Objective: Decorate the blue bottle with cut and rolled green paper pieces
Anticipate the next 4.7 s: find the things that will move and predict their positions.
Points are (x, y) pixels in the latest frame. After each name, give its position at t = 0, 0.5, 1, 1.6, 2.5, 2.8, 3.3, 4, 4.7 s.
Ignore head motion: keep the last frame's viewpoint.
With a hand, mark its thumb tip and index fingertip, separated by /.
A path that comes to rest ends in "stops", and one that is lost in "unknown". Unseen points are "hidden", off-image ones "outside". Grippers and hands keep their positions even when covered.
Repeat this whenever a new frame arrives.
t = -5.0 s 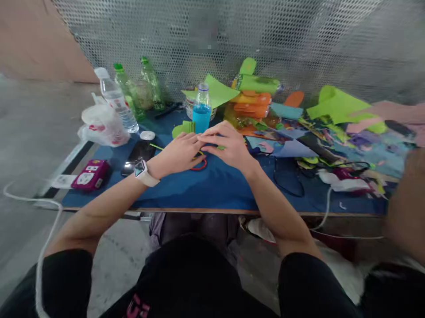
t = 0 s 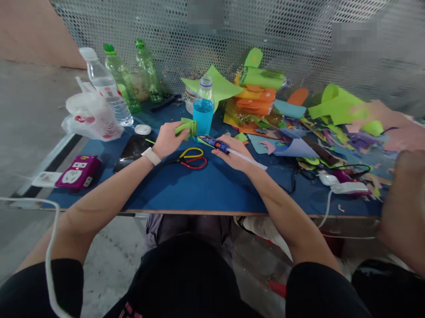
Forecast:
folded green paper decoration: (186, 127) (188, 131) (189, 132) (192, 131) (191, 130) (190, 131) (191, 132) stops
blue hot glue gun: (218, 145) (215, 146) (214, 147) (211, 147) (213, 146) (214, 144) (216, 144) (217, 143) (225, 137)
left hand: (189, 130)/(187, 135) (190, 134)/(189, 136) (193, 135)/(185, 144) (191, 134)/(185, 142) (191, 134)/(187, 142) (191, 134)/(188, 142) stops
right hand: (211, 152)/(213, 146) (208, 152)/(214, 150) (207, 152)/(213, 151) (205, 152)/(211, 151) (206, 150)/(213, 151) (207, 149)/(214, 149) (209, 147)/(217, 148) (212, 146)/(220, 147) (221, 139)/(223, 140)

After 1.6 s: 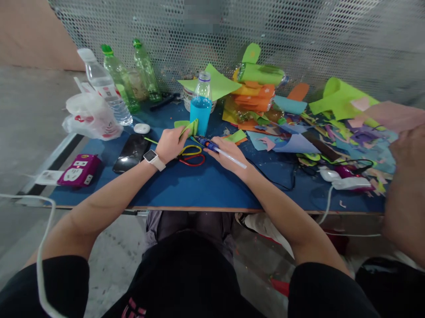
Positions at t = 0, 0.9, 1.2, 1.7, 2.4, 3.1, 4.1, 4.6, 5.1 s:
blue hot glue gun: (209, 144) (210, 143) (211, 141) (213, 139) (213, 138) (220, 131) (242, 143) (236, 144) (236, 144)
thin rolled green paper strip: (151, 140) (151, 140) (151, 140) (151, 140) (151, 140) (151, 140) (151, 140) (160, 130) (188, 141)
left hand: (189, 131)/(184, 140) (189, 132)/(185, 139) (189, 132)/(186, 140) (189, 132)/(185, 141) (191, 133)/(186, 142) (192, 133)/(187, 143) (153, 126)/(162, 125) (167, 133)/(163, 132) (200, 148)/(194, 145)
right hand: (203, 150)/(209, 148) (203, 147)/(211, 148) (205, 146)/(212, 147) (206, 144)/(215, 145) (209, 143)/(218, 145) (218, 136)/(221, 137) (253, 151)/(241, 139) (233, 135)/(224, 134) (193, 147)/(196, 147)

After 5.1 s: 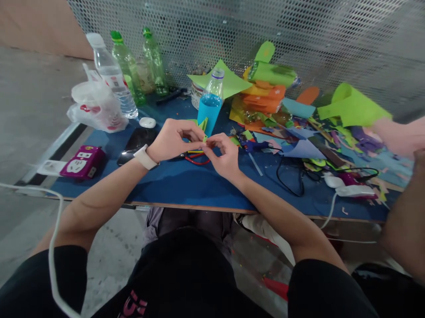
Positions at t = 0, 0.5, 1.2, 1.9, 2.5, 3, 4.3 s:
folded green paper decoration: (201, 126) (197, 127) (198, 127) (196, 123) (187, 120) stops
left hand: (210, 146)/(203, 143) (204, 132)/(199, 120) (200, 130)/(203, 127) (200, 126)/(198, 126) (194, 124)/(188, 123) (192, 121)/(188, 122) (191, 127)/(179, 128)
right hand: (202, 145)/(204, 145) (205, 135)/(206, 134) (197, 134)/(204, 137) (198, 132)/(204, 137) (194, 127)/(212, 116) stops

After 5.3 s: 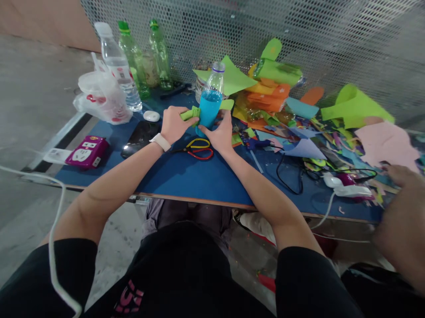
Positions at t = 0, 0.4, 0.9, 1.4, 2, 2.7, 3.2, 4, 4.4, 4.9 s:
blue paper-wrapped plastic bottle: (211, 100) (205, 97) (194, 96) (190, 95) stops
folded green paper decoration: (191, 114) (186, 108) (178, 107) (174, 105) (173, 104) (174, 105) stops
large green paper sheet: (228, 77) (228, 77) (228, 77) (228, 77) (228, 77) (228, 77) (228, 77) (228, 77) (227, 77) (251, 67)
left hand: (196, 119)/(189, 122) (190, 112)/(186, 116) (182, 112)/(177, 114) (177, 110)/(172, 111) (176, 112)/(173, 110) (176, 112)/(174, 108) (176, 112)/(175, 108) (177, 107)/(174, 110) (177, 109)/(177, 111) (178, 110)/(178, 112)
right hand: (197, 125)/(215, 113) (196, 126)/(210, 113) (205, 122)/(215, 114) (213, 117)/(222, 113) (215, 115)/(221, 116) (213, 116)/(219, 118) (213, 118)/(218, 119) (214, 114)/(219, 117) (235, 74)/(225, 92) (256, 72)/(242, 85)

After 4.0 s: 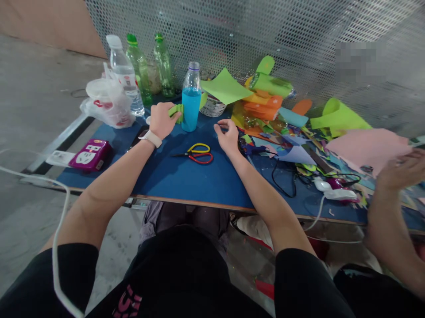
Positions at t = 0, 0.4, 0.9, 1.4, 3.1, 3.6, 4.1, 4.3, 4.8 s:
blue paper-wrapped plastic bottle: (191, 100) (193, 102) (193, 102) (192, 124) stops
large green paper sheet: (226, 87) (226, 87) (248, 79) (249, 58) (202, 71) (205, 76) stops
scissors with red and yellow handles: (194, 154) (194, 154) (194, 154) (194, 154) (219, 147) (220, 144) stops
left hand: (179, 113)/(176, 116) (179, 114)/(179, 117) (180, 116)/(179, 117) (207, 136)/(200, 125) (192, 108)/(184, 103) (193, 112)/(186, 107) (194, 112)/(187, 102) stops
right hand: (214, 121)/(218, 124) (233, 85)/(224, 101) (253, 85)/(240, 95) (249, 113)/(237, 122) (207, 152)/(219, 156) (210, 148)/(222, 154) stops

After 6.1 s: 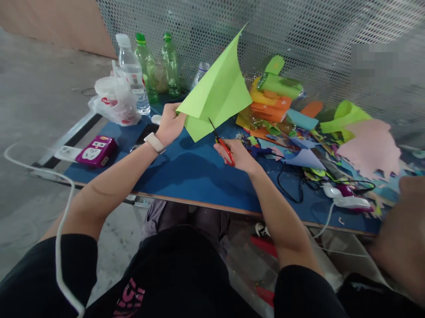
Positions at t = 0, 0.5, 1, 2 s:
large green paper sheet: (216, 92) (208, 82) (218, 84) (213, 84)
left hand: (195, 104)/(179, 119) (194, 102)/(186, 115) (195, 103)/(192, 111) (199, 104)/(195, 111)

